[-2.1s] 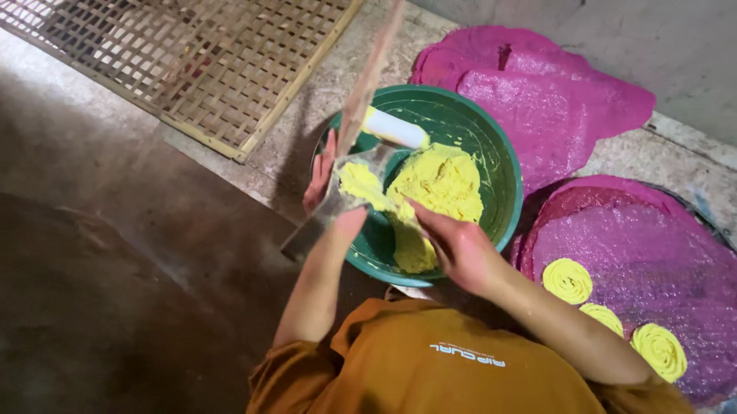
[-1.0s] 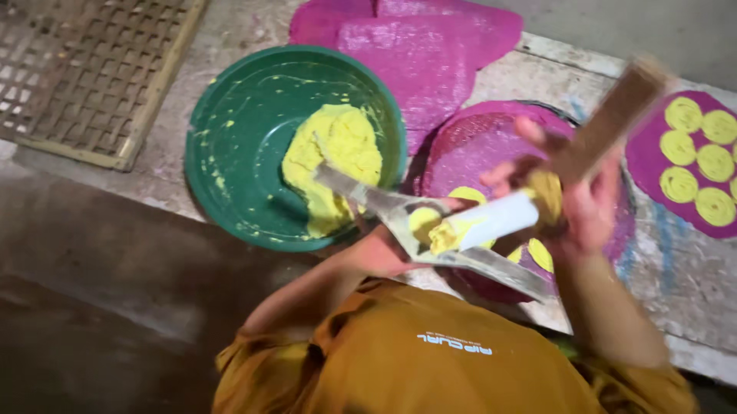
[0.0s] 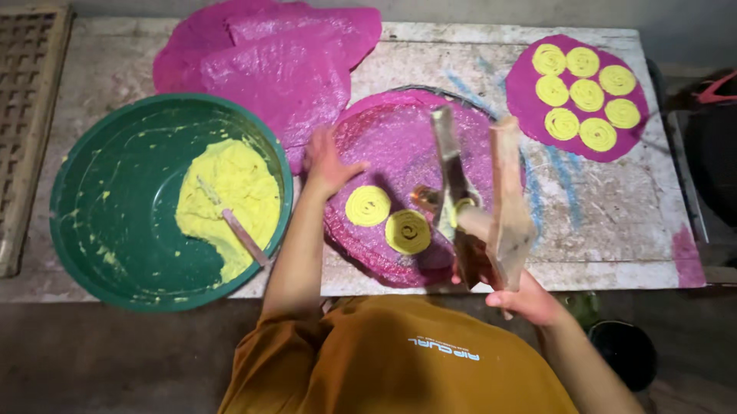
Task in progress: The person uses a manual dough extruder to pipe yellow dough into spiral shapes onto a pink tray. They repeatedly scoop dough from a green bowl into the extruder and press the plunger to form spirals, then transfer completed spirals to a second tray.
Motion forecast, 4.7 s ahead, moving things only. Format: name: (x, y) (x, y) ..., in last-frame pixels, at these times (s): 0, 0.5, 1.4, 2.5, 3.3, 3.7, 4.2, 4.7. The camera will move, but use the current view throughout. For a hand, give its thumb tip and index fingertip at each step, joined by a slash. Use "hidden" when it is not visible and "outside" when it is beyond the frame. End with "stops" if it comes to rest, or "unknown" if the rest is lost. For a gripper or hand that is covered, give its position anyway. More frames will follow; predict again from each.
metal extruder barrel with gray handles: (453, 207) (468, 202) (419, 226) (388, 208) (384, 216) (430, 197) (433, 190) (401, 179)
wooden plunger with white shaft: (507, 224) (520, 215) (458, 206) (422, 195) (415, 203) (465, 184) (467, 172) (435, 167)
round tray lined with pink mesh: (420, 184) (427, 202) (418, 182) stops
left hand: (370, 162)/(344, 120) (367, 239)/(351, 219) (355, 161)/(368, 147) (317, 130)/(330, 132) (309, 136)/(324, 138) (358, 121)/(377, 121) (364, 100)/(382, 105) (339, 117)/(368, 108)
right hand: (492, 303)/(463, 253) (499, 285)/(476, 232) (500, 231)/(483, 263) (463, 225)/(462, 257) (455, 229)/(455, 260) (503, 213)/(504, 241) (504, 207)/(501, 226) (462, 193)/(451, 205)

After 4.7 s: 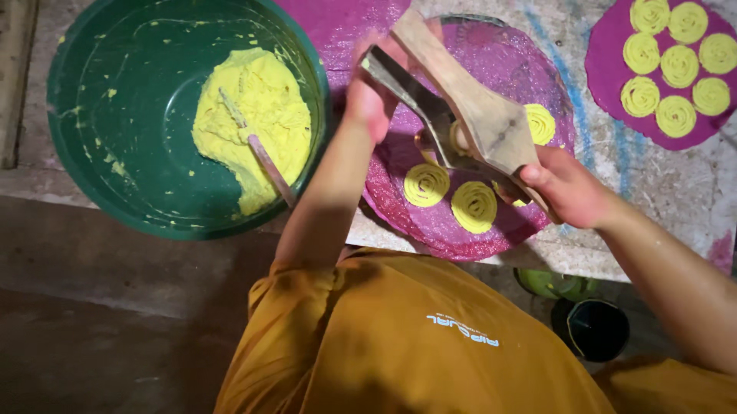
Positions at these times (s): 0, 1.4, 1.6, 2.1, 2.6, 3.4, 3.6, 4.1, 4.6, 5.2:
metal extruder barrel with gray handles: (447, 136) (542, 167) (555, 169) (558, 166) (552, 150) (450, 179) (441, 178) (455, 181) (445, 185) (428, 179)
wooden plunger with white shaft: (493, 127) (606, 181) (618, 188) (620, 188) (610, 167) (485, 161) (472, 162) (496, 165) (482, 169) (464, 160)
round tray lined with pink mesh: (461, 136) (461, 136) (461, 136) (461, 136) (462, 148) stops
left hand: (377, 41)/(416, 33) (405, 216)/(404, 206) (391, 226)/(406, 210) (389, 217)/(403, 204) (385, 155)/(345, 126) (364, 70)/(397, 86) (355, 75)/(380, 92) (354, 75)/(388, 94) (339, 68)/(377, 90) (318, 60)/(357, 80)
right hand: (526, 170)/(500, 174) (601, 235)/(536, 200) (616, 239)/(546, 208) (618, 240)/(545, 206) (612, 218)/(546, 189) (512, 186)/(505, 206) (496, 185)/(492, 198) (526, 188)/(517, 207) (515, 196)/(505, 213) (495, 189)/(483, 199)

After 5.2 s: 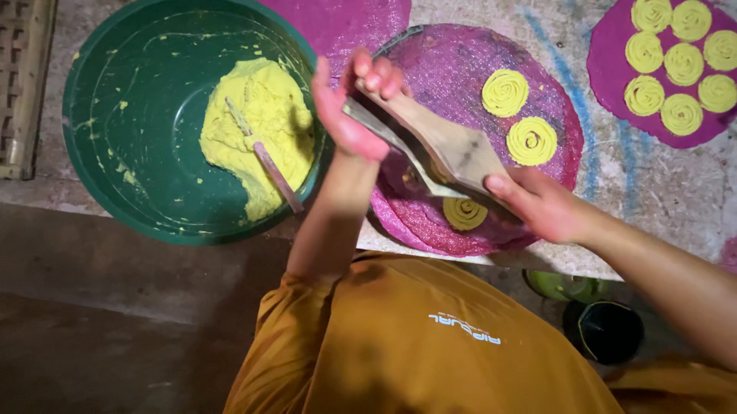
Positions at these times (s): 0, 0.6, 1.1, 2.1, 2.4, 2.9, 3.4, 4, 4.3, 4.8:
metal extruder barrel with gray handles: (428, 173) (426, 150) (474, 159) (439, 112) (440, 107) (496, 110) (525, 161) (540, 169) (549, 173) (550, 167)
wooden plunger with white shaft: (463, 153) (461, 133) (508, 141) (475, 97) (479, 94) (536, 107) (566, 165) (581, 177) (589, 182) (592, 171)
left hand: (319, 62)/(357, 79) (327, 38)/(364, 56) (382, 51)/(412, 68) (355, 7)/(396, 5) (416, 114)/(417, 90) (389, 180)/(387, 160) (400, 199)/(404, 185) (401, 204)/(392, 193) (384, 213)/(396, 200) (345, 180)/(348, 158)
right hand: (495, 181)/(485, 193) (487, 159)/(486, 171) (538, 161)/(540, 191) (498, 124)/(490, 131) (500, 123)/(494, 139) (555, 154)/(517, 157) (572, 212)/(525, 199) (580, 224)/(534, 202) (588, 228)/(540, 203) (588, 223)/(543, 203)

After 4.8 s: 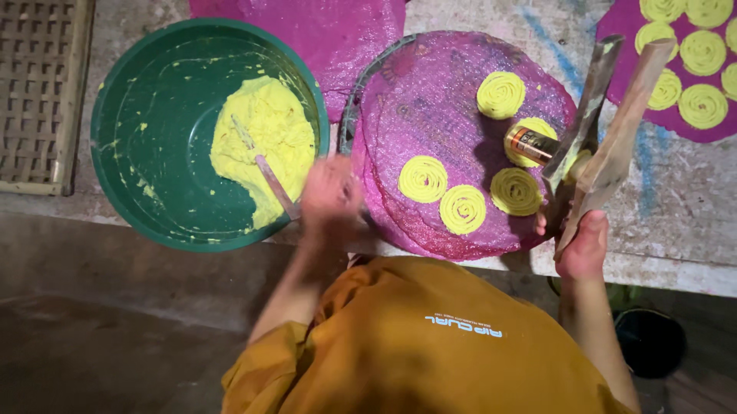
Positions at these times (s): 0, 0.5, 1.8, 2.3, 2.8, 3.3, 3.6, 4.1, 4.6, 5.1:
metal extruder barrel with gray handles: (562, 159) (441, 174) (636, 70) (526, 114) (508, 103) (520, 90) (481, 97) (520, 80) (510, 118) (497, 78)
wooden plunger with white shaft: (608, 161) (472, 170) (689, 53) (556, 82) (535, 75) (552, 56) (504, 67) (546, 48) (535, 87) (520, 50)
round tray lined with pink mesh: (461, 144) (461, 144) (484, 120) stops
left hand: (351, 180)/(353, 159) (353, 198)/(337, 131) (382, 123)/(369, 90) (413, 18)/(465, 18) (408, 31)/(442, 44) (414, 10)/(451, 20) (371, 14)/(408, 26) outside/(447, 4) (401, 35)/(435, 46) outside/(423, 6)
right hand: (604, 216)/(559, 198) (477, 241)/(480, 199) (735, 87)/(640, 119) (593, 93)/(592, 147) (566, 85)/(574, 108) (594, 63)/(603, 93) (545, 76)/(542, 97) (582, 54)/(590, 88) (575, 91)/(578, 124) (554, 56)/(562, 86)

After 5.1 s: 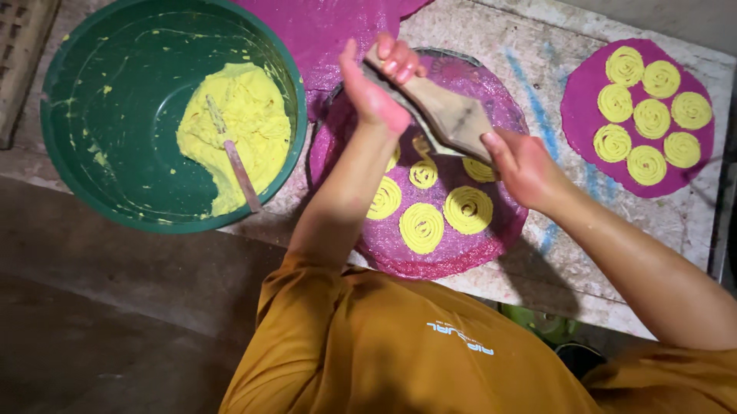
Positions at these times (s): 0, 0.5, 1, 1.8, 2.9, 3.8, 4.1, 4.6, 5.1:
metal extruder barrel with gray handles: (438, 140) (458, 177) (475, 148) (462, 182) (470, 191) (484, 148) (486, 238) outside (291, 288)
wooden plunger with white shaft: (461, 121) (484, 158) (505, 125) (502, 164) (500, 176) (507, 133) (512, 209) (563, 411) (475, 263)
small misshapen yellow dough coil: (423, 174) (423, 174) (423, 174) hidden hidden (426, 192) (428, 188) (432, 181) (432, 181)
left hand: (351, 37)/(381, 59) (377, 81)/(403, 101) (397, 21)/(421, 47) (383, 53)/(410, 83) (449, 91)/(457, 93) (456, 144)/(430, 121) (512, 242)/(521, 194) (490, 383)/(511, 360) (305, 335)/(346, 302)
right hand: (487, 133)/(492, 159) (517, 168)/(521, 204) (540, 142)/(542, 179) (538, 187)/(516, 201) (527, 198)/(511, 228) (538, 167)/(526, 177) (541, 259)/(556, 230) outside/(585, 362) (534, 228)/(540, 226)

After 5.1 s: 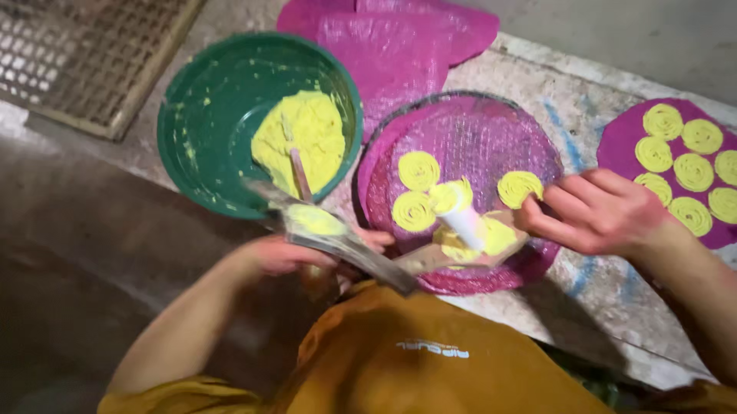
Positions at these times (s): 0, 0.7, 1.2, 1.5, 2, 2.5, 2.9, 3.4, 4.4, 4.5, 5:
metal extruder barrel with gray handles: (322, 230) (274, 206) (232, 155) (218, 160) (170, 180) (181, 167) (176, 172) (225, 181) (194, 176) (207, 176) (195, 178)
wooden plunger with white shaft: (478, 236) (341, 147) (238, 81) (235, 84) (151, 106) (155, 100) (156, 100) (250, 119) (226, 105) (241, 115) (222, 111)
wooden-handled spatula: (295, 156) (295, 156) (295, 156) (301, 151) (313, 142) (316, 177) (304, 202) (266, 158) (233, 148) (233, 154) (224, 152)
small misshapen yellow dough coil: (455, 193) (447, 206) (289, 110) (186, 157) (178, 174) (189, 160) (185, 165) hidden hidden hidden hidden
left hand: (326, 270)/(364, 254) (289, 236)/(296, 213) (255, 159)/(227, 120) (251, 159)/(225, 121) (192, 157)/(154, 135) (195, 153)/(159, 127) (196, 156)/(159, 126) (238, 167)/(229, 131) (201, 158)/(208, 137) (218, 157)/(224, 136) (206, 156)/(201, 131)
right hand: (530, 206)/(534, 203) (445, 210)/(452, 193) (324, 119)/(294, 86) (239, 161)/(181, 149) (322, 146)/(312, 136) (322, 182)/(300, 172) (299, 201)/(292, 196) (281, 154)/(270, 151) (255, 142)/(245, 133) (238, 149)/(222, 144) (244, 151)/(227, 139)

